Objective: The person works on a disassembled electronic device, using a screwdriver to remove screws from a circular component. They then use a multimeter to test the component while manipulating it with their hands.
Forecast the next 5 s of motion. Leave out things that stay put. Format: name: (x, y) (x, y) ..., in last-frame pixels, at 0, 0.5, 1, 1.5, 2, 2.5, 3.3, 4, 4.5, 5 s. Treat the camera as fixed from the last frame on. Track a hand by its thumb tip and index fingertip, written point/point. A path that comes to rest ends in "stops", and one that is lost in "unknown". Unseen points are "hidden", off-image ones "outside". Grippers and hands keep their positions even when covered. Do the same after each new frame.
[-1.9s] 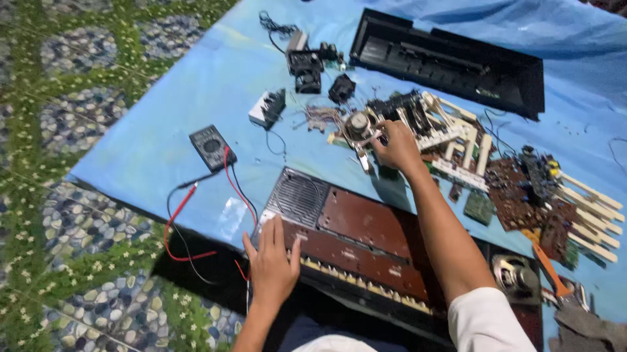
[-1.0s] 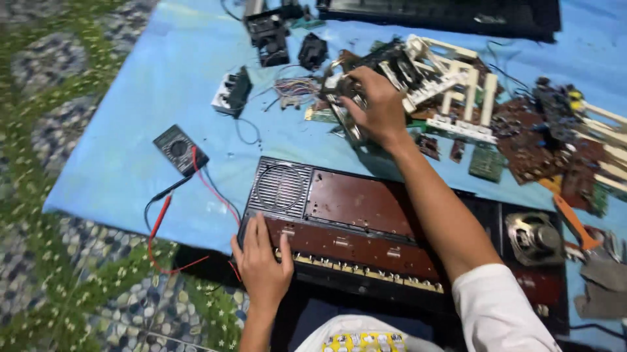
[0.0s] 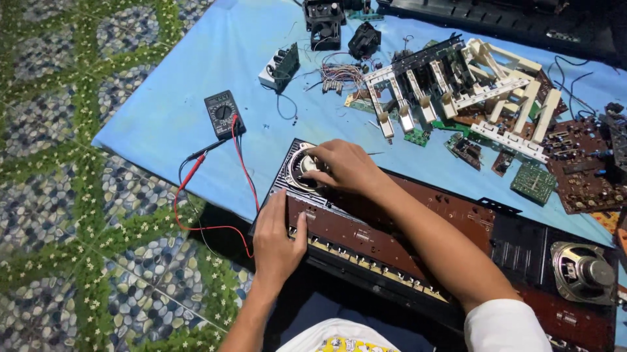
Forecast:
left hand: (304, 214)/(285, 188) (301, 207)/(294, 189) (298, 209)/(291, 188) (301, 210)/(296, 191) (299, 214)/(292, 196) (302, 212)/(299, 188) (299, 208)/(297, 189) (297, 208)/(292, 186) stops

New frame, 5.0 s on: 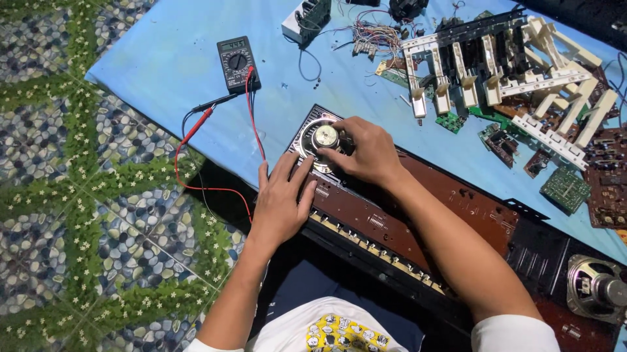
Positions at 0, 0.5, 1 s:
right hand: (325, 152)/(336, 127) (326, 152)/(336, 126) (411, 138)/(405, 118)

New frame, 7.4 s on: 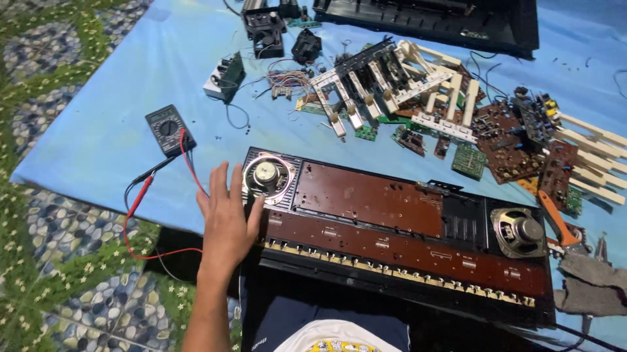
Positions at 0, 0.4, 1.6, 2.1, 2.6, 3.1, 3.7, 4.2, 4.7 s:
tiny dark screw: hidden hidden hidden hidden hidden hidden hidden (248, 136) (252, 149)
left hand: (263, 198)/(239, 164) (268, 198)/(241, 167) (274, 202)/(259, 168) (271, 198)/(264, 168) (262, 193)/(261, 168) (261, 192)/(259, 170) (256, 195)/(256, 177) (255, 194)/(258, 184) (258, 190)/(250, 162)

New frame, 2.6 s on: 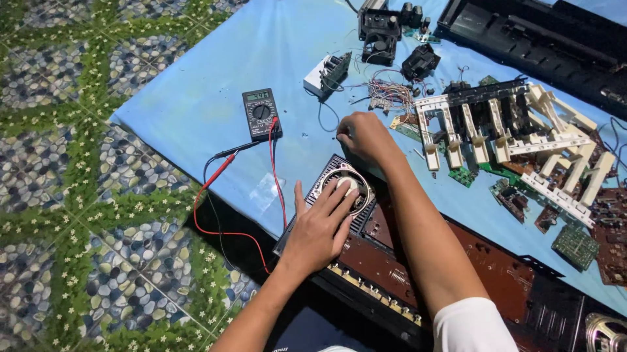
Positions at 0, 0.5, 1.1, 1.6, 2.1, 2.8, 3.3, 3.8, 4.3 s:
tiny dark screw: hidden hidden hidden (349, 152) (346, 165) (345, 164) stops
left hand: (351, 217)/(358, 192) (350, 217)/(356, 194) (345, 217)/(351, 200) (346, 218)/(351, 208) (348, 213)/(352, 184) stops
right hand: (343, 139)/(341, 133) (346, 144)/(347, 140) (349, 142)/(350, 139) (355, 159)/(352, 153) (353, 169)/(350, 167) (351, 168)/(348, 161) stops

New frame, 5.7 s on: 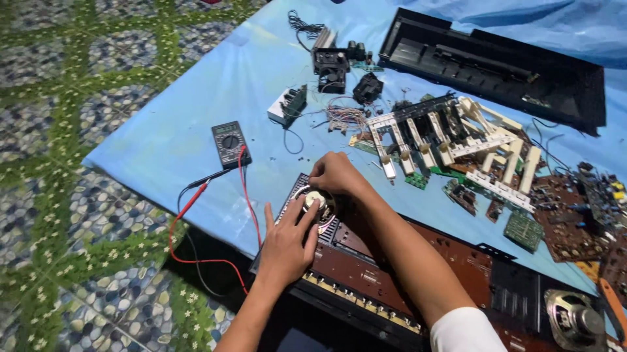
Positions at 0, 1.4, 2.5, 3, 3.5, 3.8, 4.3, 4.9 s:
small screwdriver: hidden hidden (342, 146) (334, 142) (327, 149) (326, 150) (324, 151) (317, 155)
right hand: (307, 184)/(313, 182) (311, 183)/(313, 178) (337, 149)/(334, 133) (331, 143)/(327, 120) (323, 152)/(316, 128) (322, 153)/(314, 132) (323, 154)/(313, 131) (318, 161)/(306, 138)

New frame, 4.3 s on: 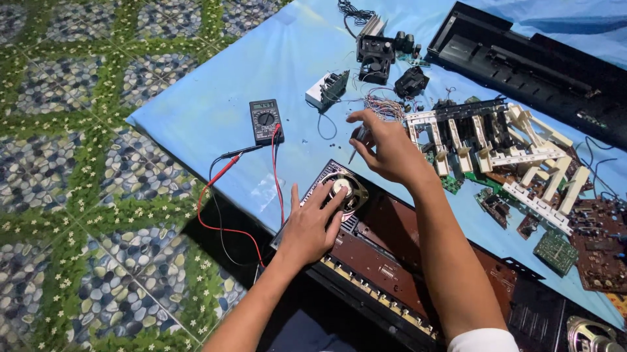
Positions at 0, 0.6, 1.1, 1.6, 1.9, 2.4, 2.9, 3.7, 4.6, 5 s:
small screwdriver: (359, 140) (350, 144) (348, 144) (345, 147) (345, 147) (346, 146) (347, 146) (350, 143) (350, 144) (356, 140)
right hand: (357, 144)/(349, 119) (350, 150)/(341, 126) (347, 152)/(336, 128) (345, 152)/(334, 130) (344, 154)/(332, 131) (348, 154)/(333, 131) (349, 155)/(334, 132) (350, 151)/(338, 127) (349, 152)/(337, 129) (352, 144)/(345, 122)

